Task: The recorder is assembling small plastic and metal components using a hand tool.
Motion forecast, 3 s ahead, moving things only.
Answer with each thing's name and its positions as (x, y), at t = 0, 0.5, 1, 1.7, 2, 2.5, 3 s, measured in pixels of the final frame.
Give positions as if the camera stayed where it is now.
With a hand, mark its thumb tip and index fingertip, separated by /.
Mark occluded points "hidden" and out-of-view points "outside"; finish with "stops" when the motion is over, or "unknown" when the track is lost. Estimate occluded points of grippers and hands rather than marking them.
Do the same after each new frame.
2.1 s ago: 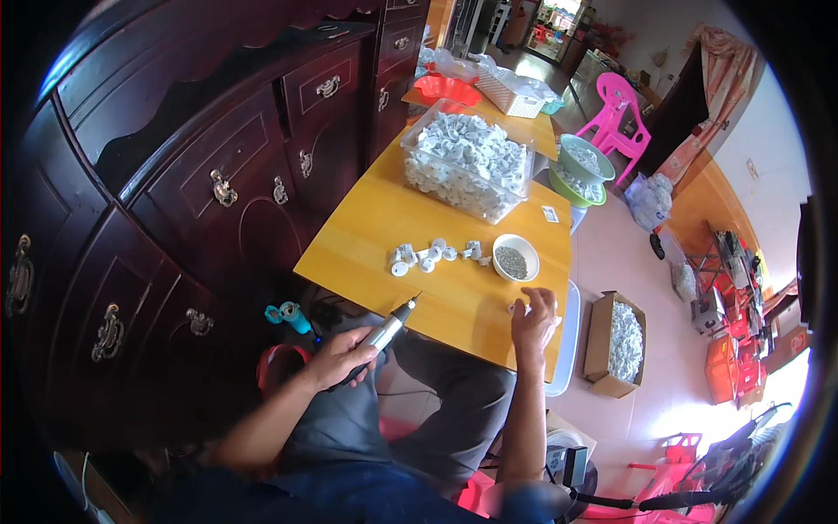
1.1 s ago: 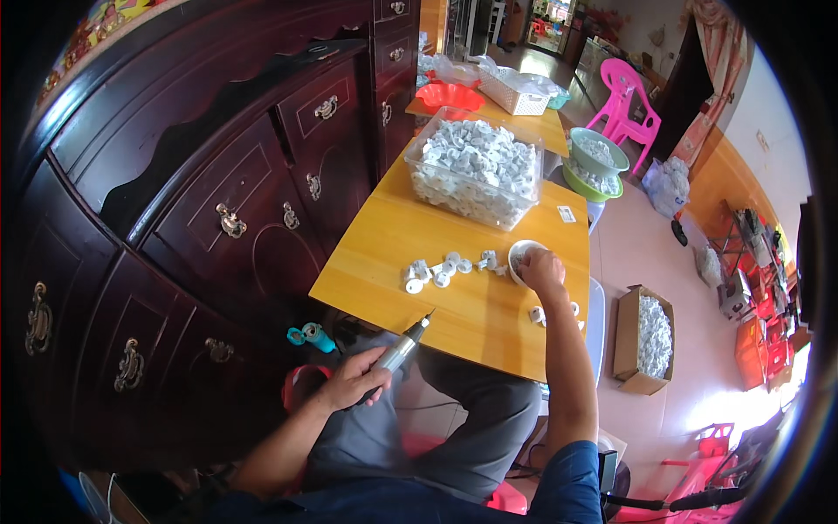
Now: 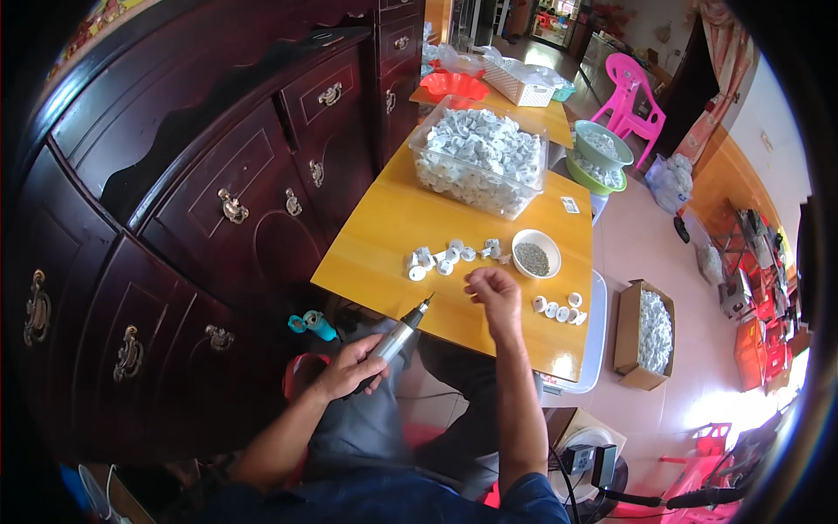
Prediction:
small white plastic part: (445, 267) (445, 267) (445, 267) (443, 269) (454, 273) (449, 290) (447, 293)
right hand: (473, 278)/(472, 275) (440, 291)/(440, 290) (442, 296)/(440, 290) (442, 275)/(450, 263) (454, 275)/(457, 267) (447, 294)/(446, 282) (445, 295)/(444, 287)

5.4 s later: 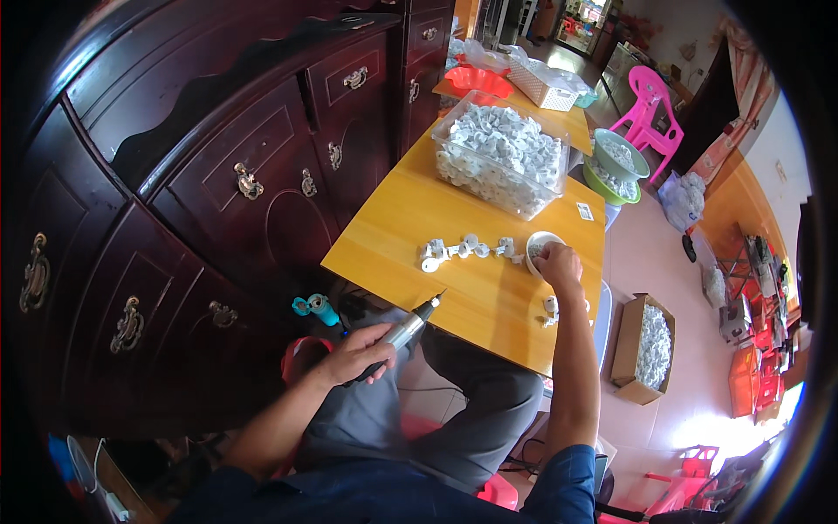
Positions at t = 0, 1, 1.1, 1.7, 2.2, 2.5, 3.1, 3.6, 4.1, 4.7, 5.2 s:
small white plastic part: (429, 265) (429, 265) (429, 265) (429, 265) (429, 265) (429, 265) (437, 274) (442, 282) (444, 283) (441, 285) (451, 287)
left hand: (394, 347)/(410, 335) (392, 347)/(404, 340) (392, 347)/(404, 341) (389, 347)/(402, 340) (387, 346)/(402, 339) (378, 342)/(395, 331) (379, 339)/(394, 329) (390, 342)/(400, 337) (392, 341)/(401, 339) (390, 340)/(403, 335) (392, 340)/(405, 332)
right hand: (540, 262)/(542, 259) (462, 281)/(461, 279) (458, 283)/(458, 280) (449, 283)/(448, 280) (448, 283)/(447, 277) (444, 273)/(445, 264) (441, 275)/(444, 269) (439, 284)/(442, 275) (441, 286)/(445, 275) (439, 288)/(443, 276) (450, 290)/(452, 280)

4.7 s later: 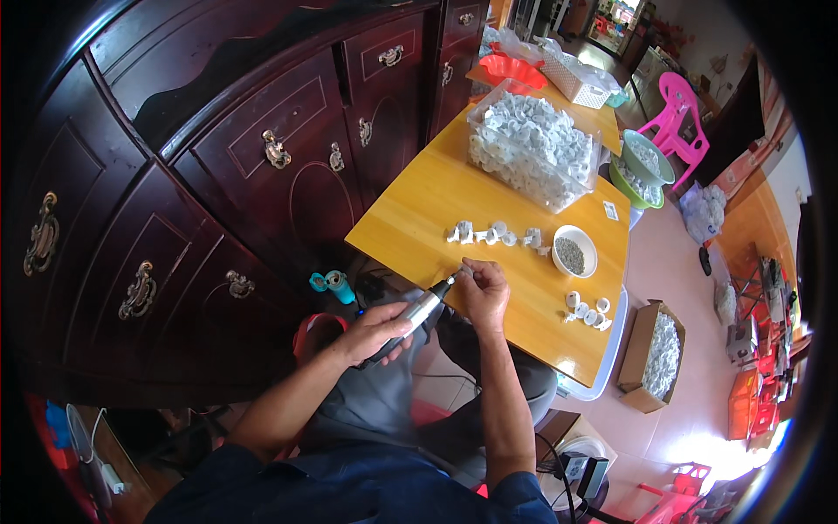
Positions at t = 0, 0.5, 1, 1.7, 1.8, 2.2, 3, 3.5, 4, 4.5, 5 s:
silver electric screwdriver: (419, 310) (420, 311) (421, 309) (417, 312) (417, 312) (416, 311) (417, 315) (415, 313) (414, 314) (411, 313) (401, 302)
left hand: (409, 322)/(422, 317) (412, 322)/(424, 315) (410, 324)/(422, 316) (408, 325)/(420, 319) (408, 325)/(421, 319) (409, 326)/(421, 319) (409, 328)/(418, 324) (405, 329)/(417, 320) (404, 329)/(418, 321) (398, 327)/(413, 323) (392, 318)/(407, 302)
right hand: (461, 273)/(466, 261) (472, 276)/(475, 266) (577, 288)/(581, 280) (564, 253)/(565, 252) (564, 252)/(564, 250) (574, 242)/(571, 241) (487, 263)/(485, 261) (466, 269)/(467, 266) (466, 268)/(466, 263) (463, 265)/(461, 259) (459, 244)/(462, 239)

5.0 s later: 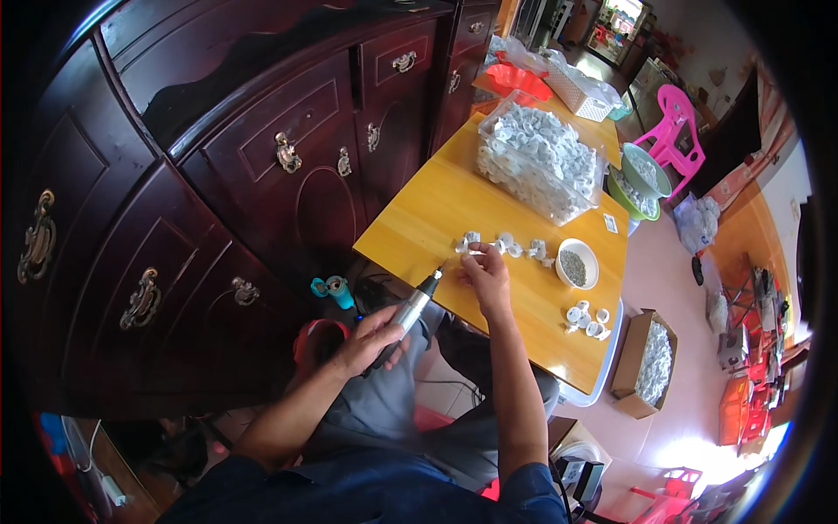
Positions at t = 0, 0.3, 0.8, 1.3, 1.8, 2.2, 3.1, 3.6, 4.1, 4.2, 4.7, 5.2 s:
silver electric screwdriver: (409, 312) (407, 310) (417, 314) (422, 318) stops
small white plastic part: (463, 246) (464, 244) (476, 265) (467, 274) (466, 275) (466, 277) (499, 287) hidden hidden hidden hidden hidden
left hand: (400, 327)/(413, 311) (398, 325)/(411, 308) (408, 331)/(420, 314) (417, 332)/(424, 329) (419, 331)/(425, 327) (417, 331)/(424, 330) (417, 336)/(427, 325) (414, 336)/(424, 321) (411, 334)/(422, 320) (411, 334)/(422, 319) (414, 333)/(423, 318) (416, 339)/(424, 322)
right hand: (464, 254)/(467, 248) (457, 245)/(467, 240) (470, 264)/(474, 257) (461, 275)/(465, 265) (461, 276)/(465, 266) (462, 279)/(467, 267) (496, 289)/(496, 284) (580, 292)/(582, 284) (561, 265)/(563, 263) (561, 264)/(563, 262) (570, 254)/(572, 250) (505, 273)/(502, 272)

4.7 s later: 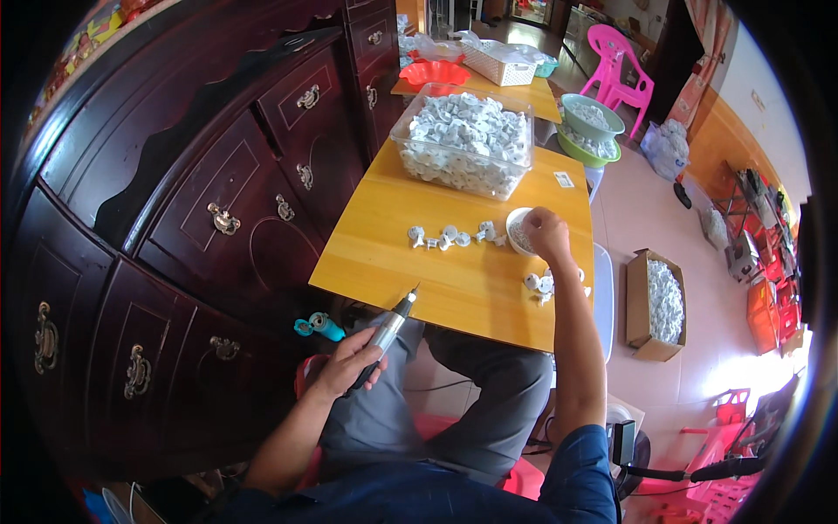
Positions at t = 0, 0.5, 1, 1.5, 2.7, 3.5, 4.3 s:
small white plastic part: (500, 240) (500, 240) (500, 240) (500, 240) (505, 247) (448, 280) (445, 284)
left hand: (380, 348)/(390, 331) (381, 353)/(392, 335) (381, 356)/(393, 338) (379, 356)/(392, 339) (379, 355)/(393, 339) (387, 355)/(399, 346) (393, 352)/(405, 337)
right hand: (526, 225)/(528, 220) (458, 266)/(456, 265) (428, 280)/(429, 279) (472, 254)/(470, 248) (499, 248)/(502, 240) (446, 281)/(444, 273) (438, 287)/(440, 278)

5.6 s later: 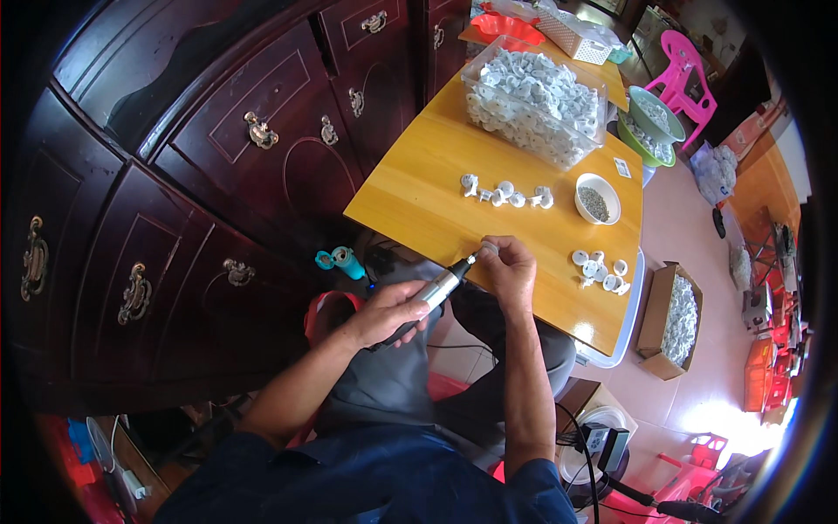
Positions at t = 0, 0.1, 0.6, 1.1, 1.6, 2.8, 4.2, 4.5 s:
silver electric screwdriver: (436, 291) (437, 290) (433, 292) (428, 288) (422, 287) (411, 280) (328, 268) (319, 261)
small white plastic part: (488, 248) (487, 247) (569, 266) hidden hidden hidden hidden hidden
bunch of white plastic parts: (600, 271) (600, 271) (600, 271) (617, 276) (645, 248) hidden hidden hidden
left hand: (428, 303)/(442, 298) (429, 304)/(442, 298) (426, 309)/(439, 292) (420, 306)/(430, 286) (414, 303)/(426, 284) (401, 290)/(411, 275) (329, 289)/(327, 267) (320, 278)/(317, 258)
right hand: (482, 250)/(486, 241) (482, 249)/(484, 241) (548, 271)/(550, 263) (590, 256)/(596, 246) (636, 235)/(637, 231) (568, 190)/(567, 187) (571, 348)/(573, 350) (568, 352)/(565, 355)

